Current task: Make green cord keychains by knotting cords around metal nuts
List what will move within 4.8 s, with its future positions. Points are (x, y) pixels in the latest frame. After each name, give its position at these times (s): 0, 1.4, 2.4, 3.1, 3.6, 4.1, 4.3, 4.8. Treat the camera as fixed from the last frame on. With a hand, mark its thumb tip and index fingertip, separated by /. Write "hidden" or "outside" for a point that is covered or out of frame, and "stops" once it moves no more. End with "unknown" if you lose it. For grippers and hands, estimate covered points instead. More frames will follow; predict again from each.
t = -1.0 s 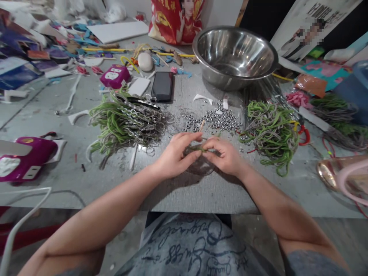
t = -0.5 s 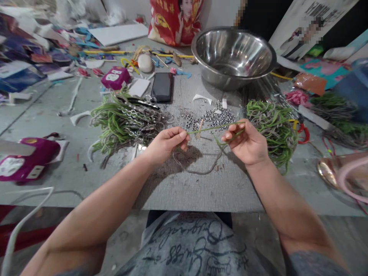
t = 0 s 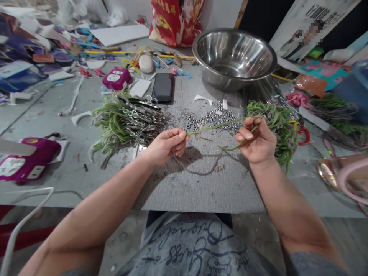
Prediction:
green cord: (221, 125) (211, 145) (192, 137) (186, 139) stops
small metal keychain ring: hidden hidden hidden (244, 120) (223, 151) (207, 160) (209, 162) hidden
left hand: (188, 135)/(186, 141) (198, 156)/(201, 135) (193, 143)/(197, 139) (184, 133)/(183, 121) (186, 140)/(189, 131) (209, 167)/(203, 174) (209, 169)/(210, 177) (198, 184)/(207, 190)
right hand: (262, 117)/(258, 123) (220, 137)/(219, 144) (239, 119)/(241, 121) (242, 121)/(247, 125) (227, 145)/(228, 150) (209, 159)/(208, 164) (211, 159)/(210, 162) (232, 142)/(232, 145)

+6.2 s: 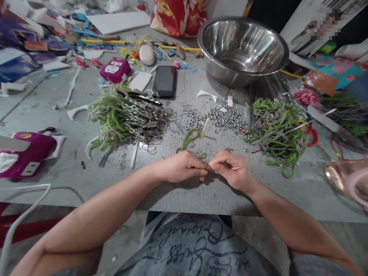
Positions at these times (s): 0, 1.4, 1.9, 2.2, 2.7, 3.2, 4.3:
left hand: (208, 174)/(204, 184) (209, 158)/(214, 158) (208, 167)/(205, 179) (209, 171)/(214, 176) (212, 176)/(221, 178) (192, 137)/(201, 127) (207, 167)/(197, 175)
right hand: (211, 165)/(210, 172) (208, 169)/(204, 171) (213, 160)/(214, 164) (214, 159)/(214, 164) (219, 150)/(221, 156) (213, 153)/(213, 153) (207, 163)/(210, 159)

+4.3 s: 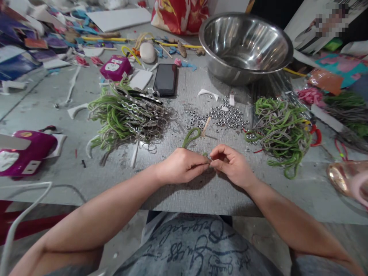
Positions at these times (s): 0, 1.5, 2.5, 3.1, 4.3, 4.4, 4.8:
small metal keychain ring: (209, 160) (212, 168) (210, 156) stops
left hand: (208, 167)/(198, 175) (211, 179)/(212, 177) (215, 162)/(212, 170) (212, 154)/(207, 160) (215, 155)/(207, 169) (216, 155)/(208, 169) (215, 157)/(210, 171)
right hand: (208, 163)/(211, 158) (214, 173)/(213, 165) (211, 155)/(207, 159) (212, 157)/(209, 159) (210, 155)/(209, 163) (210, 155)/(211, 164) (211, 155)/(214, 168)

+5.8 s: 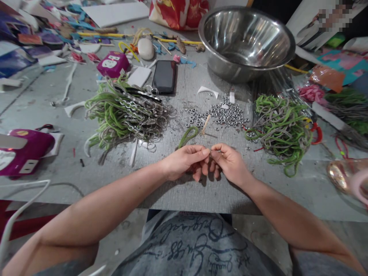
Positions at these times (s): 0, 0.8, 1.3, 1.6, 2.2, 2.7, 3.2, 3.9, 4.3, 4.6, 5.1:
small metal keychain ring: (210, 152) (211, 152) (211, 155) (211, 155) (208, 152) (209, 154) (210, 153) (212, 154) (212, 154) (211, 155) (186, 124)
left hand: (213, 151)/(207, 165) (213, 151)/(208, 162) (213, 152)/(206, 166) (212, 152)/(203, 167) (206, 152)/(204, 155) (207, 155)/(206, 157) (211, 153)/(206, 153) (217, 153)/(209, 166) (216, 155)/(209, 164) (210, 158)/(207, 161) (186, 121)/(183, 128)
right hand: (209, 151)/(208, 156) (212, 151)/(211, 161) (213, 155)/(216, 165) (213, 154)/(216, 165) (210, 152)/(209, 152) (210, 156)/(210, 157) (211, 152)/(211, 154) (213, 154)/(216, 165) (216, 153)/(218, 166) (217, 152)/(216, 162) (204, 137)/(198, 134)

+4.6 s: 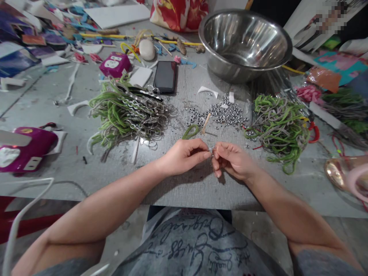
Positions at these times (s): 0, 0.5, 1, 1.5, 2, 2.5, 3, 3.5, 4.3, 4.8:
green cord: (190, 132) (186, 138) (185, 140) (196, 139) (206, 134) (213, 135) (215, 132) (213, 130) (216, 123) (199, 138)
small metal keychain ring: (211, 152) (187, 122) (190, 122) (199, 137) (202, 144) (202, 146) (202, 144) (195, 135) (197, 132) (198, 135)
left hand: (210, 155)/(207, 159) (187, 119)/(184, 126) (192, 124)/(189, 126) (198, 141)/(194, 144) (203, 147)/(196, 150) (204, 150)/(198, 151) (205, 148)/(195, 152) (196, 138)/(188, 143) (198, 135)/(192, 140) (202, 134)/(193, 138)
right hand: (217, 148)/(217, 159) (204, 135)/(198, 132) (198, 132)/(196, 132) (201, 123)/(198, 122) (217, 100)/(218, 104) (231, 99)/(228, 104) (227, 111)/(229, 108) (229, 124)/(227, 128) (244, 100)/(241, 113) (196, 140)/(200, 146)

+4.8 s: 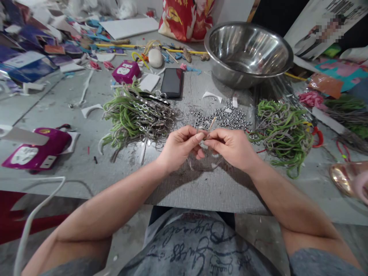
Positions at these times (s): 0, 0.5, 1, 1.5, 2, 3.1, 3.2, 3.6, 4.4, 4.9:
green cord: (205, 140) (206, 142) (206, 142) (197, 130) (190, 148) (200, 138) (200, 138) (201, 138) (202, 140) hidden
gray cord: (206, 169) (206, 169) (206, 169) (194, 167) (210, 133) (224, 131) (224, 131) (220, 137) (205, 144) (201, 140)
small metal keychain ring: (204, 137) (205, 138) (205, 138) (186, 118) (198, 127) (196, 125) (196, 125) (199, 130) hidden hidden
left hand: (209, 136)/(199, 140) (208, 138)/(201, 145) (208, 138)/(198, 148) (186, 115)/(184, 127) (202, 133)/(197, 141) (200, 130)/(193, 137) (200, 130)/(194, 138) (202, 132)/(198, 140) (203, 137)/(199, 149) (204, 139)/(197, 150)
right hand: (202, 142)/(205, 148) (206, 140)/(209, 146) (206, 140)/(208, 144) (199, 168)/(200, 172) (217, 130)/(221, 131) (249, 105)/(234, 132) (253, 102)/(231, 131) (256, 99)/(241, 128) (204, 141)/(195, 131) (203, 146)/(193, 129)

